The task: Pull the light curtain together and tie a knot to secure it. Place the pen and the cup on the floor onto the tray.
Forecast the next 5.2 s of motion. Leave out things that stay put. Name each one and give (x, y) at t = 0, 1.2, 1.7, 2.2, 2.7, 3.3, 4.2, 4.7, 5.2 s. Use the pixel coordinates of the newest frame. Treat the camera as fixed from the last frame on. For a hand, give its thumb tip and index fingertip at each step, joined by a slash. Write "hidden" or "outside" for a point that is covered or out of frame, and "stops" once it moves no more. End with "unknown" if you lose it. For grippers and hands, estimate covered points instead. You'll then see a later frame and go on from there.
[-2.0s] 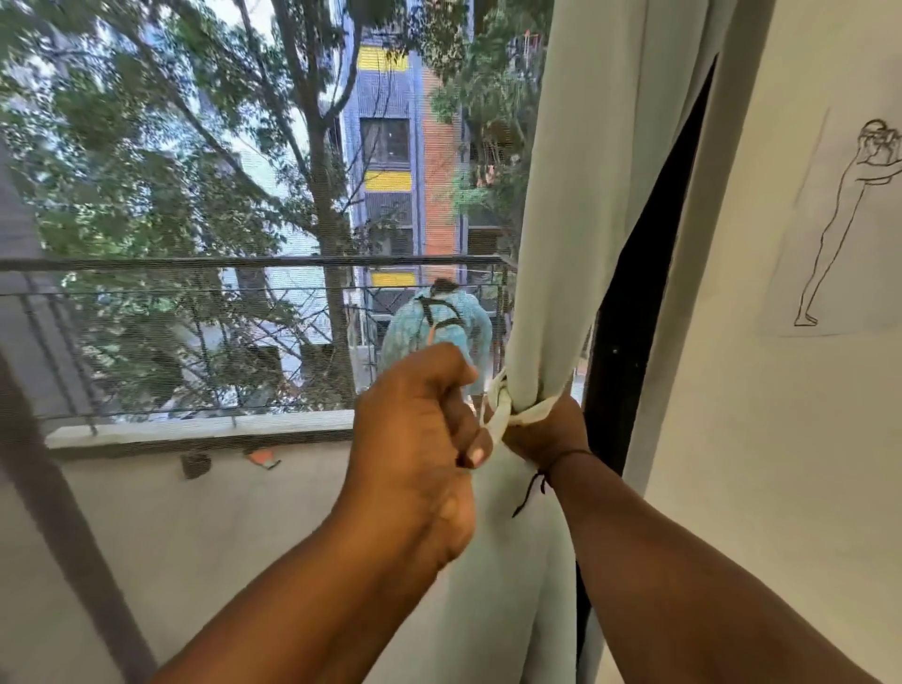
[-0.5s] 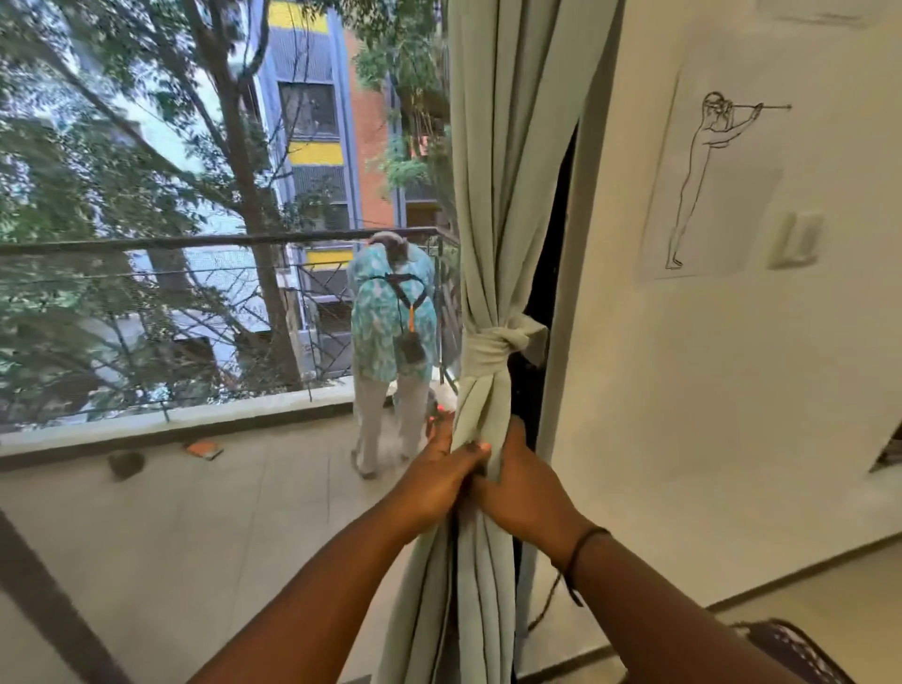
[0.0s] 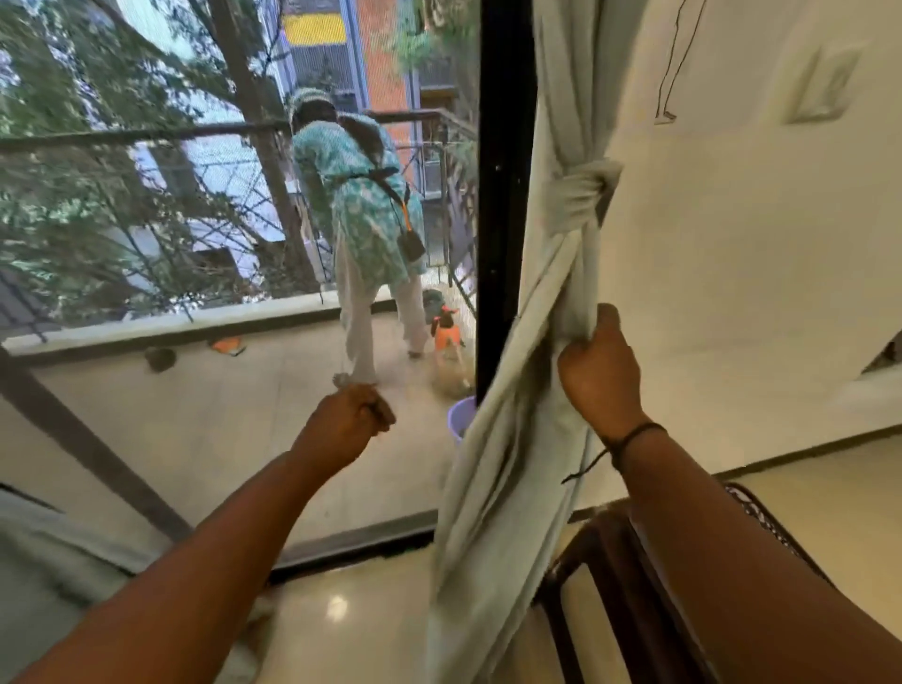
light green curtain: (550, 338) (647, 562) (606, 626) outside stops
pen with green cap: hidden hidden hidden (404, 549) (404, 549) (408, 549) (401, 606) (360, 658) (378, 630)
small white cup: hidden (474, 525) (474, 525) (474, 525) (474, 525) (473, 528) (443, 557) (398, 642) (419, 621)
left hand: (367, 409)/(398, 419) (328, 548)/(332, 531) (347, 569)/(346, 562) (394, 579)/(395, 570) (395, 527)/(412, 509) (393, 575)/(395, 551) (389, 611)/(384, 610) (353, 655)/(346, 656) (375, 619)/(373, 616)
right hand: (569, 344)/(577, 321) (458, 538)/(469, 518) (476, 602)/(500, 563) (471, 572)/(479, 571) (508, 542)/(498, 522) (484, 538)/(491, 533) (439, 583)/(451, 579) (387, 679)/(408, 652) (421, 664)/(432, 615)

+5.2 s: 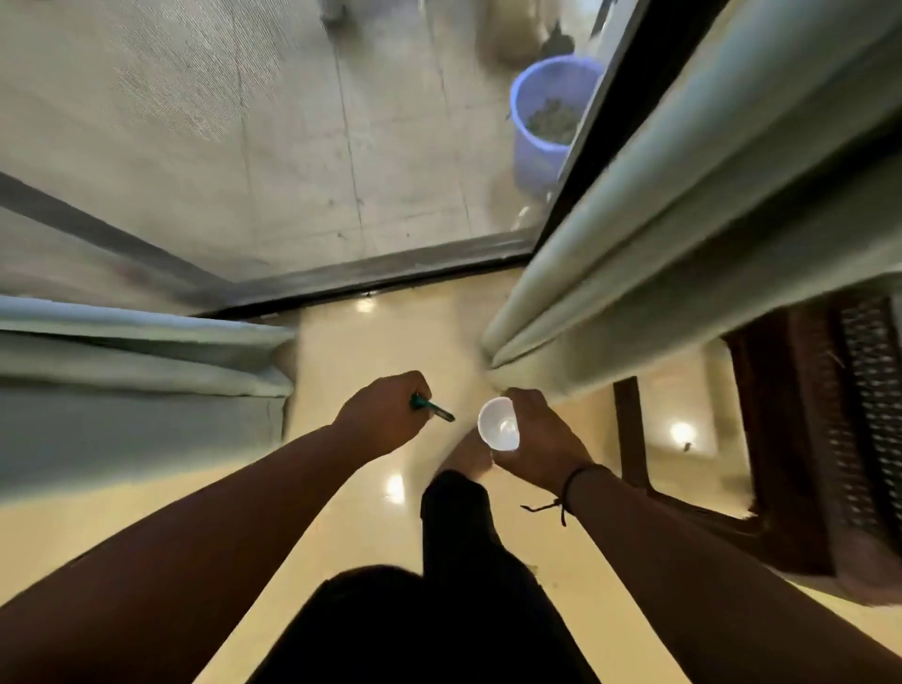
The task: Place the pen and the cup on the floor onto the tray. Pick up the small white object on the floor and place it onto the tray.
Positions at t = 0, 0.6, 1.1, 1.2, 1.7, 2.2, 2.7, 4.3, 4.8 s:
light green curtain: (134, 388) (134, 388) (134, 388) (134, 388) (134, 388) (134, 388) (134, 388) (134, 388) (346, 376)
pen with green cap: (431, 408) (583, 649) outside outside outside outside outside hidden hidden
small white cup: (499, 423) outside outside outside outside outside outside hidden hidden
left hand: (430, 404)/(425, 398) outside outside outside outside outside (838, 660)/(804, 612) outside outside
right hand: (491, 451)/(503, 395) outside/(812, 645) outside outside outside outside outside outside unknown

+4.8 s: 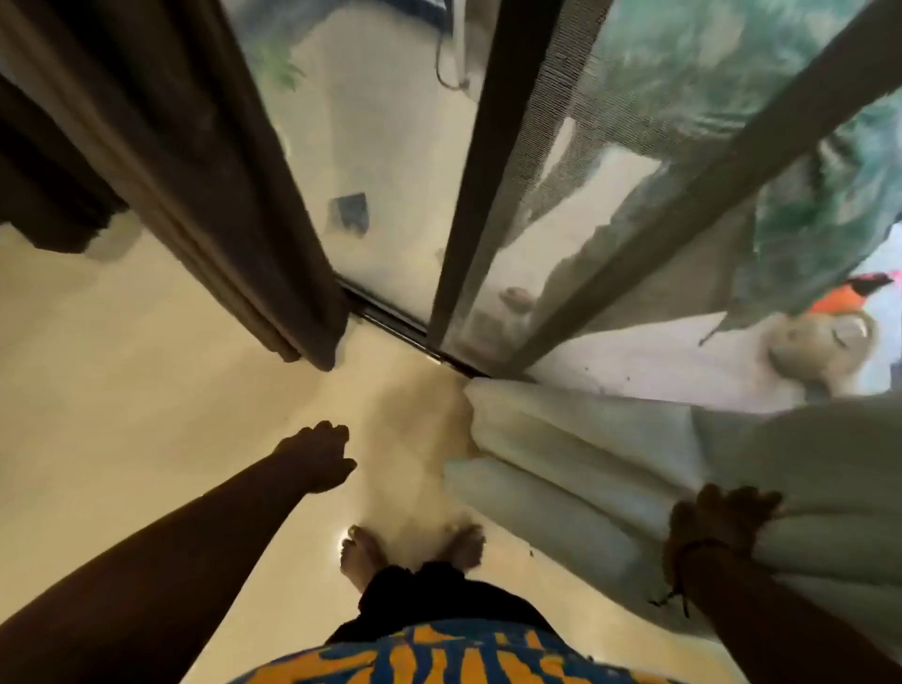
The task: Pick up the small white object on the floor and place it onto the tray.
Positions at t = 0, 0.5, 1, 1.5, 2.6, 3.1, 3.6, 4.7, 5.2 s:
small white stick: hidden (435, 361) (435, 361) (435, 361) (415, 438) (421, 447) (462, 533) outside outside
small white stick: hidden (521, 408) (521, 408) (521, 408) hidden hidden hidden outside outside
left hand: (358, 456)/(346, 430) (429, 418)/(424, 403) (435, 395)/(431, 381) (433, 381)/(432, 362) (413, 439)/(408, 434) (421, 450)/(418, 446) (460, 541)/(465, 525) outside outside

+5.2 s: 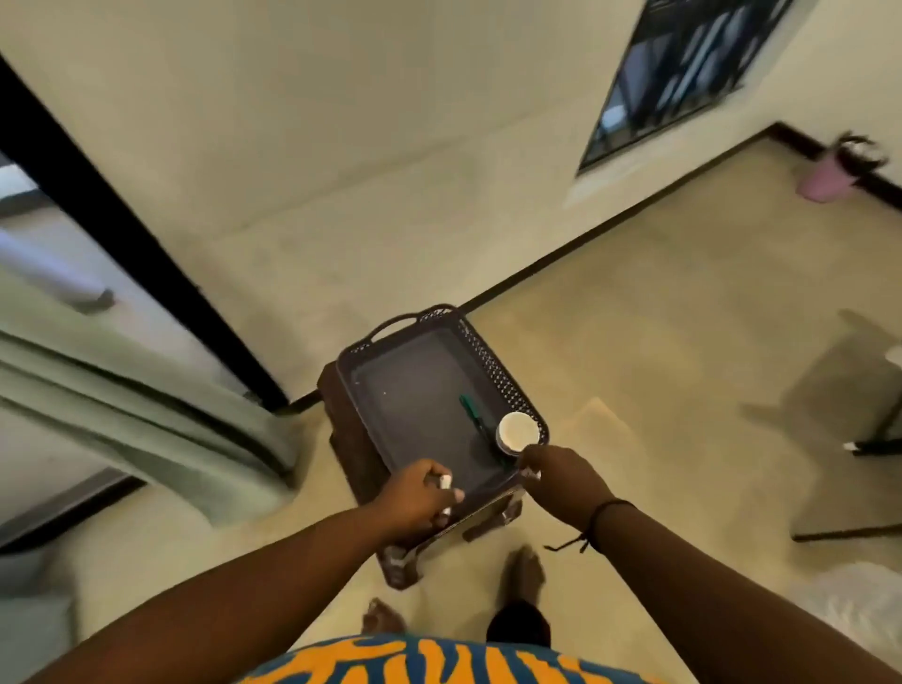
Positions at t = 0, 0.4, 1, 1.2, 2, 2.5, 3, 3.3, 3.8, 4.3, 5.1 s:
small white stick: (445, 488) (471, 461) hidden hidden hidden hidden hidden hidden hidden hidden hidden
small white stick: (530, 474) (487, 441) (481, 445) hidden hidden hidden hidden hidden hidden hidden hidden
left hand: (460, 497)/(449, 484) (480, 454)/(474, 460) (466, 461)/(451, 450) (422, 488)/(409, 478) outside outside unknown
right hand: (528, 476)/(518, 468) (488, 437)/(486, 439) (481, 446)/(481, 446) (467, 445)/(463, 438) outside outside outside unknown

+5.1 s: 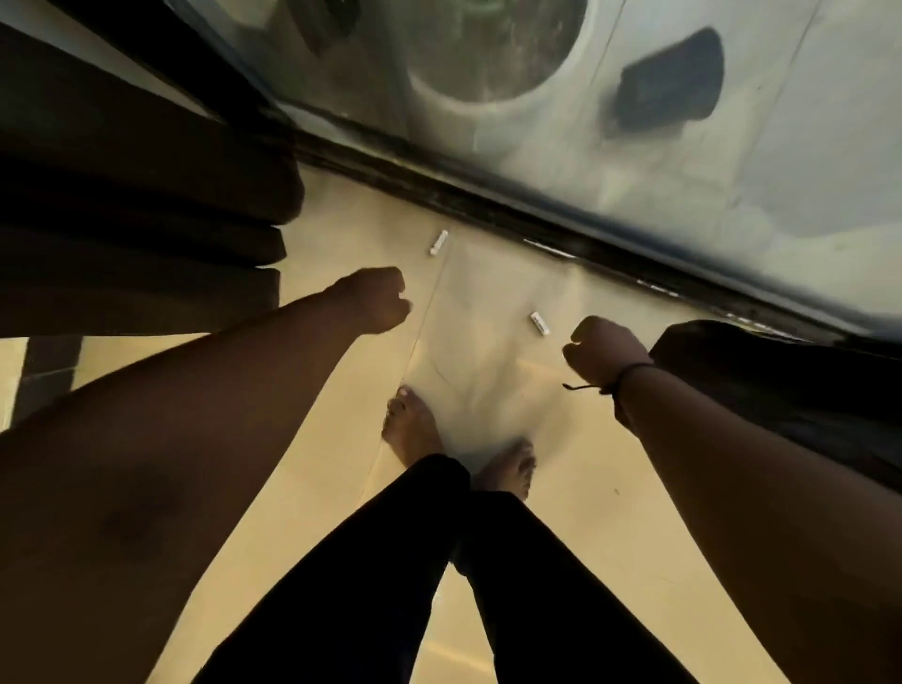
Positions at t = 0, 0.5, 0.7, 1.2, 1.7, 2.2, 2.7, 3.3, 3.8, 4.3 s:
small white stick: (438, 243) (438, 243) (442, 241) (456, 327) (416, 645) hidden hidden hidden hidden outside
small white stick: (540, 323) (540, 323) (537, 318) (540, 379) (596, 586) outside hidden hidden hidden outside
left hand: (414, 301)/(400, 283) (437, 265)/(430, 232) (443, 254)/(427, 231) (455, 328)/(436, 329) (434, 614)/(432, 586) unknown
right hand: (576, 350)/(576, 345) (551, 337)/(552, 324) (540, 318)/(549, 312) (543, 379)/(550, 378) (604, 593)/(588, 552) outside unknown

